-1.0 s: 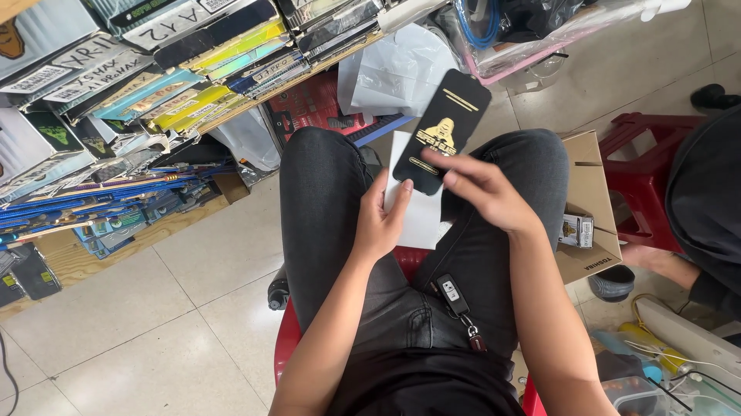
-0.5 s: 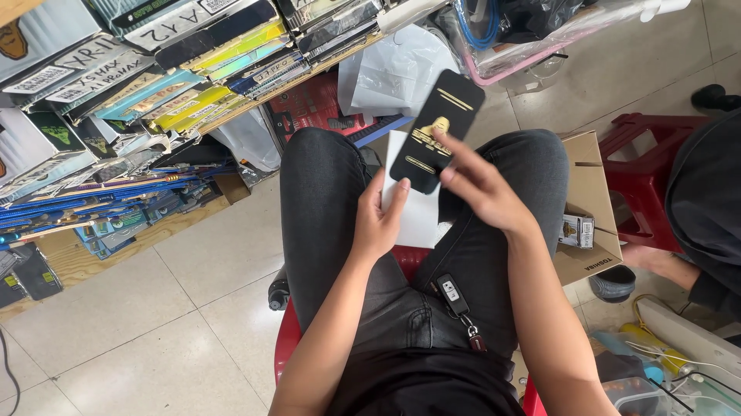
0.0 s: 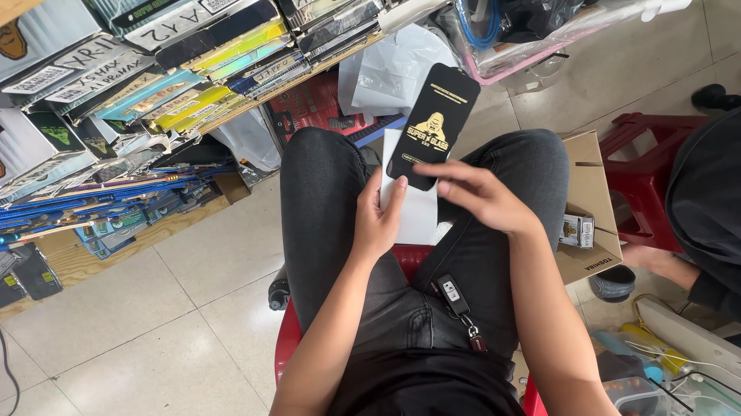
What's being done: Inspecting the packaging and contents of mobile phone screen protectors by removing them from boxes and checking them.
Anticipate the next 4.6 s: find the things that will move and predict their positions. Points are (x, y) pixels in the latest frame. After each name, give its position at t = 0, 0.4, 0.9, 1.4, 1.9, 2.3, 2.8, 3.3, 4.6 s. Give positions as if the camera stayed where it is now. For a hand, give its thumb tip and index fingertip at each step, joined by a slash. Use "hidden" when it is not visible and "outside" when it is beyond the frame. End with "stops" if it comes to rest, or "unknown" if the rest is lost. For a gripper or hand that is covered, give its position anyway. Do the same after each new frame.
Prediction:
black screen protector with gold gorilla logo: (433, 126) (451, 142) (422, 122) (456, 143) (447, 134) (464, 152) (459, 142) (453, 139) (467, 154)
white paper sleeve: (411, 202) (423, 210) (405, 198) (426, 212) (420, 206) (429, 214) (425, 211) (422, 211) (433, 210)
left hand: (407, 179)/(410, 178) (426, 187)/(427, 185) (400, 175)/(402, 170) (422, 191)/(425, 191) (414, 185)/(419, 177) (428, 197)/(432, 196) (423, 189)/(427, 187) (421, 188)/(425, 182) (429, 194)/(429, 189)
right hand: (437, 185)/(415, 165) (480, 141)/(503, 93) (430, 207)/(407, 189) (492, 141)/(512, 99) (430, 216)/(408, 177) (495, 138)/(511, 96) (445, 190)/(425, 161) (437, 197)/(429, 145) (480, 151)/(498, 112)

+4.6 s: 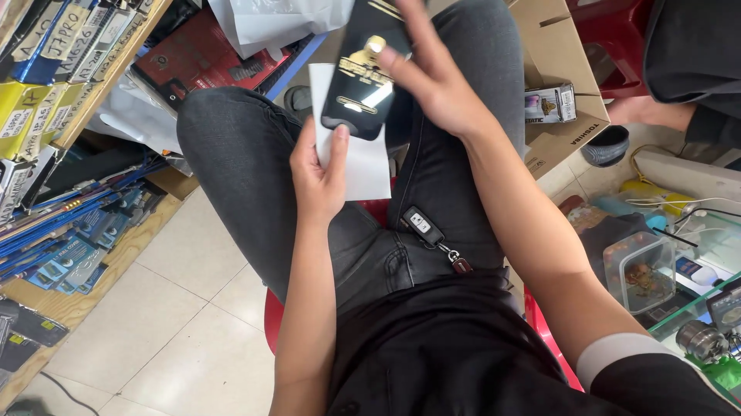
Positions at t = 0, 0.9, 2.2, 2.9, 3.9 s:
black screen protector with gold gorilla logo: (370, 64) (329, 45) (368, 54) (382, 18) (375, 94)
white paper sleeve: (357, 148) (337, 148) (354, 169) (351, 157) (366, 172)
left hand: (342, 132)/(344, 123) (318, 120)/(320, 109) (332, 133)/(343, 161) (340, 128)/(349, 152) (351, 131)/(350, 126)
right hand: (385, 55)/outside (346, 124)/(309, 64) (372, 49)/(363, 28) (390, 25)/outside (422, 86)/(413, 9)

